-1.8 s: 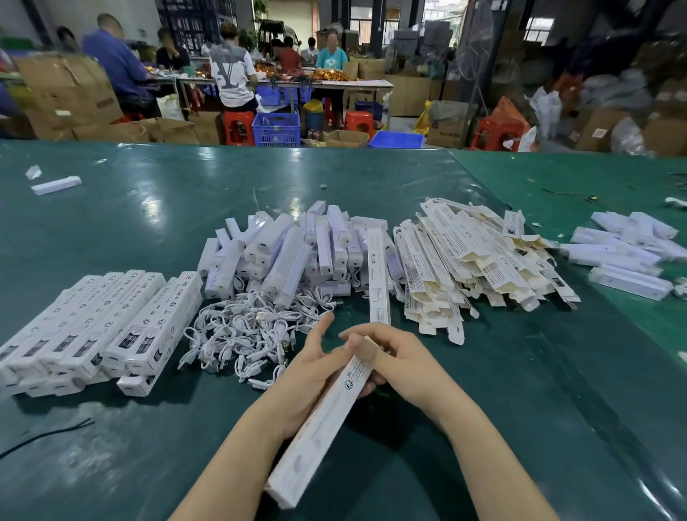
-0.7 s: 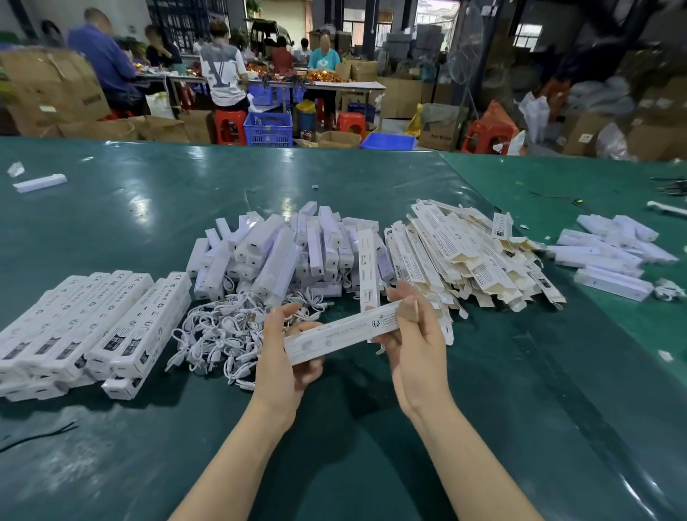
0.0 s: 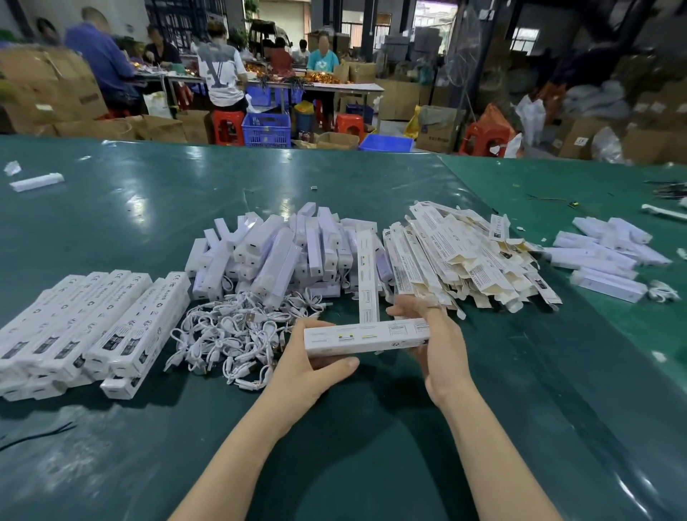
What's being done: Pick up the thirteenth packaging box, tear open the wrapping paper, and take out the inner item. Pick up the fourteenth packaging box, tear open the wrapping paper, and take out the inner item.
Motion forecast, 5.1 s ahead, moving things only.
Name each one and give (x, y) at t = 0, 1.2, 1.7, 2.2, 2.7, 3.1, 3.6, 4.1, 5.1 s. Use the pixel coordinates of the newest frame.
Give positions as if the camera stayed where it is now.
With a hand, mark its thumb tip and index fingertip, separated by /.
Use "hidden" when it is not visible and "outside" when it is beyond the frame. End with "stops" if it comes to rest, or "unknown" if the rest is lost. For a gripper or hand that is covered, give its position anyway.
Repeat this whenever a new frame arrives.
white printed lamp box: (367, 336) (321, 350) (243, 320) (141, 278) (146, 276) (219, 299) (247, 292) (251, 291) (151, 276)
left hand: (356, 363)/(336, 333) (331, 314)/(352, 324) (264, 292)/(273, 283) (141, 283)/(139, 280) (153, 250)/(154, 236) (239, 271)/(259, 280) (253, 261)/(265, 260) (254, 268)/(259, 260) (156, 274)/(144, 276)
right hand: (414, 301)/(391, 298) (366, 310)/(355, 308) (298, 310)/(287, 299) (267, 341)/(251, 335) (271, 339)/(259, 334) (260, 337)/(253, 333) (261, 334)/(279, 310) (270, 325)/(276, 311) (305, 310)/(292, 312)

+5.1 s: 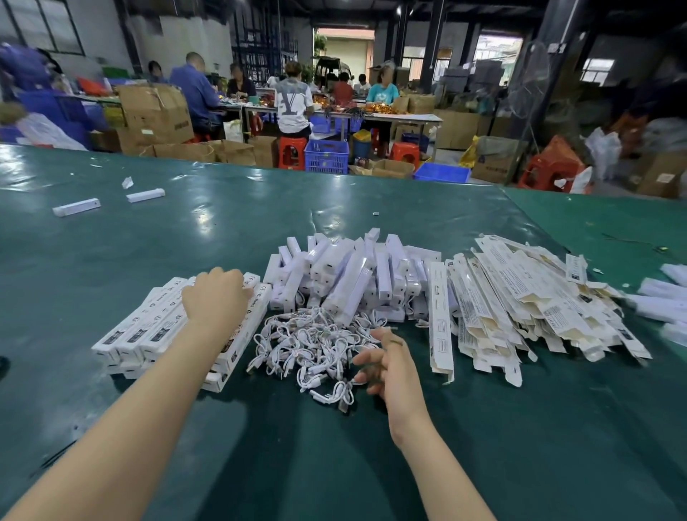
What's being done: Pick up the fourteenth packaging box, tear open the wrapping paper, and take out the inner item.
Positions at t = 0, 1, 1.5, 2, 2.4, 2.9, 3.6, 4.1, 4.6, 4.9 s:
white printed lamp box: (247, 286) (245, 290) (243, 291) (231, 293) (235, 292) (227, 300) (223, 316) stops
white printed lamp box: (439, 316) (439, 316) (439, 316) (439, 316) (439, 316) (439, 316) (439, 307) (441, 311) (409, 414) (403, 439)
white printed lamp box: (246, 325) (251, 329) (248, 332) (238, 326) (253, 331) (244, 342) stops
left hand: (246, 283)/(234, 284) (234, 290)/(230, 287) (273, 318)/(251, 288) (256, 305)/(240, 279) (254, 303)/(241, 297) (255, 325)/(245, 298) (368, 312)/(377, 302) (402, 326)/(405, 289) (437, 360)/(431, 327) (435, 376)/(423, 324)
right hand: (379, 332)/(365, 333) (351, 344)/(342, 346) (347, 345)/(341, 345) (348, 346)/(341, 344) (349, 346)/(342, 344) (346, 348)/(342, 345) (417, 343)/(458, 311) (459, 321)/(444, 317) (440, 341)/(436, 330) (432, 349)/(425, 339)

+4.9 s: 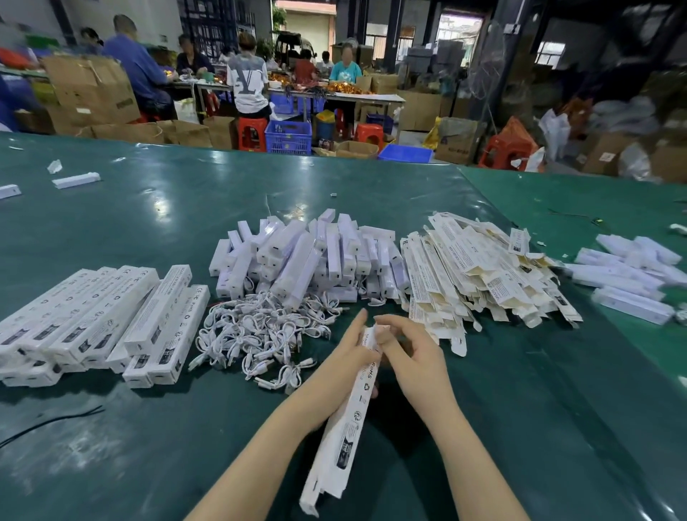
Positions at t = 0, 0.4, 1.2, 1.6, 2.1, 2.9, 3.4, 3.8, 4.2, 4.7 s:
white printed lamp box: (346, 417) (341, 410) (349, 423) (363, 422) (359, 428) (409, 423) (336, 317) (326, 328) (338, 321) (365, 329)
white stick lamp in plastic wrap: hidden hidden (348, 237) (348, 237) (348, 237) (348, 237) (348, 237) (346, 230) (409, 234) (445, 299)
left hand: (380, 352)/(370, 302) (374, 351)/(370, 323) (365, 337)/(370, 345) (371, 346)/(363, 322) (385, 360)/(372, 331) (372, 345)/(372, 321) (376, 347)/(362, 327) (336, 347)/(340, 318) (349, 332)/(348, 308) (350, 358)/(358, 314)
right hand: (378, 327)/(370, 317) (370, 327)/(360, 319) (373, 330)/(363, 335) (371, 330)/(369, 322) (375, 338)/(361, 334) (380, 332)/(373, 333) (391, 323)/(382, 319) (348, 246)/(341, 237) (420, 252)/(427, 238) (495, 278)/(480, 303)

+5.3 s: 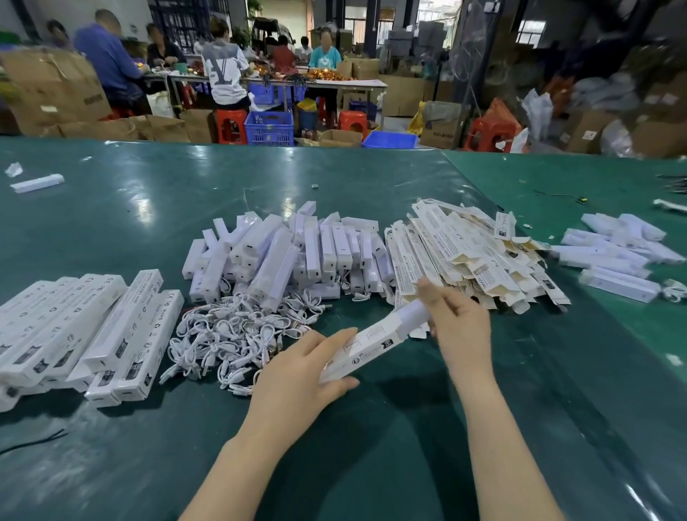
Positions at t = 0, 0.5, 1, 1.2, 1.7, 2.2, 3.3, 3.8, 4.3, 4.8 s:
white printed lamp box: (363, 348) (350, 325) (286, 284) (253, 286) (266, 313) (290, 328) (297, 338) (293, 335) (293, 334) (303, 342)
coiled white USB cable: hidden hidden hidden (301, 330) (328, 336) (333, 323) (341, 410) (336, 332) (325, 328) (329, 346)
left hand: (358, 378)/(354, 324) (351, 360)/(337, 314) (308, 313)/(295, 305) (278, 306)/(267, 295) (287, 313)/(276, 303) (314, 323)/(298, 308) (320, 330)/(305, 316) (319, 321)/(302, 309) (311, 316)/(309, 305) (333, 339)/(318, 322)
right hand: (426, 276)/(411, 296) (402, 288)/(388, 290) (360, 300)/(352, 304) (309, 352)/(304, 339) (334, 317)/(337, 316) (347, 310)/(341, 310) (336, 382)/(354, 389) (348, 318)/(349, 327) (331, 325)/(324, 324) (318, 340)/(328, 302)

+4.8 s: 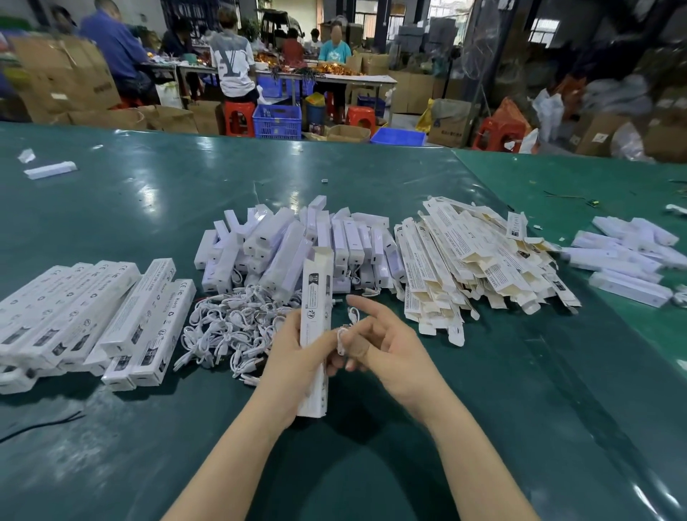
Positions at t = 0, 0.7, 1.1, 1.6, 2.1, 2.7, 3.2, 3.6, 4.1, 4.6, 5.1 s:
white printed lamp box: (316, 335) (342, 322) (377, 334) (368, 329) (372, 337) (346, 396) (348, 415) (348, 414) (346, 419) (379, 345) (370, 331)
coiled white USB cable: (343, 339) (410, 295) (412, 287) hidden hidden hidden hidden hidden hidden hidden hidden
left hand: (346, 333)/(331, 316) (348, 329)/(352, 302) (376, 361)/(384, 326) (371, 357)/(366, 321) (372, 359)/(373, 329) (371, 353)/(360, 296) (373, 345)/(360, 331) (378, 352)/(346, 302) (378, 353)/(354, 306) (370, 353)/(369, 330) (326, 327)/(343, 340)
right hand: (333, 333)/(342, 296) (418, 285)/(419, 277) (417, 282)/(434, 277) (407, 291)/(418, 278) (399, 295)/(404, 277) (353, 311)/(348, 314) (358, 313)/(366, 304) (368, 328)/(355, 321) (354, 330)/(356, 337) (418, 302)/(418, 300) (402, 302)/(408, 301)

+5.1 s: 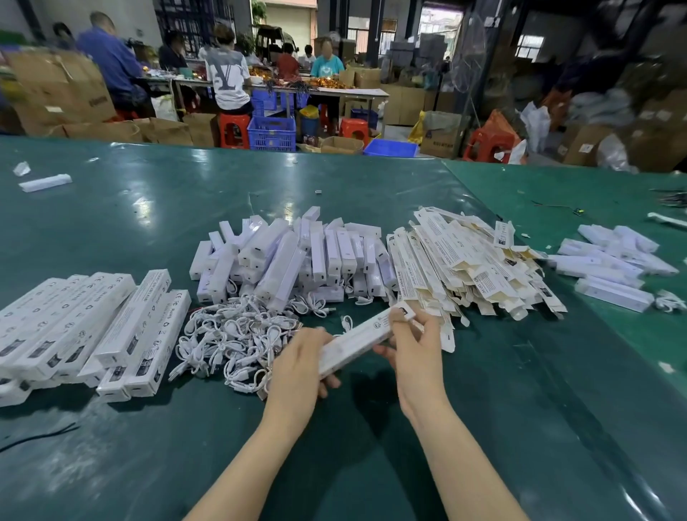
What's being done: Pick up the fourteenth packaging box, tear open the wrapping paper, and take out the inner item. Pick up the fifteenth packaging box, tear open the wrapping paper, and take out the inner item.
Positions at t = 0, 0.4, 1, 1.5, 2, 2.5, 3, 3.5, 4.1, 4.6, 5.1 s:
white printed lamp box: (363, 337) (348, 332) (197, 274) (246, 287) (276, 314) (238, 302) (260, 326) (229, 338) (152, 288) (138, 323) (138, 323)
flat white printed carton: hidden hidden hidden hidden hidden hidden hidden (393, 268) (393, 268) (406, 263) (407, 236)
left hand: (320, 334)/(336, 347) (337, 327)/(344, 315) (210, 301)/(195, 264) (275, 322)/(243, 270) (243, 290)/(260, 298) (254, 323)/(247, 296) (280, 339)/(273, 302) (258, 321)/(240, 307) (165, 313)/(162, 293) (303, 306)/(308, 288) (334, 311)/(343, 296)
right hand: (394, 309)/(400, 308) (393, 302)/(387, 289) (324, 340)/(312, 336) (264, 288)/(264, 283) (275, 336)/(277, 309) (285, 332)/(277, 308) (271, 335)/(276, 321) (257, 372)/(238, 341) (279, 345)/(273, 310) (402, 298)/(409, 282) (444, 260)/(437, 268)

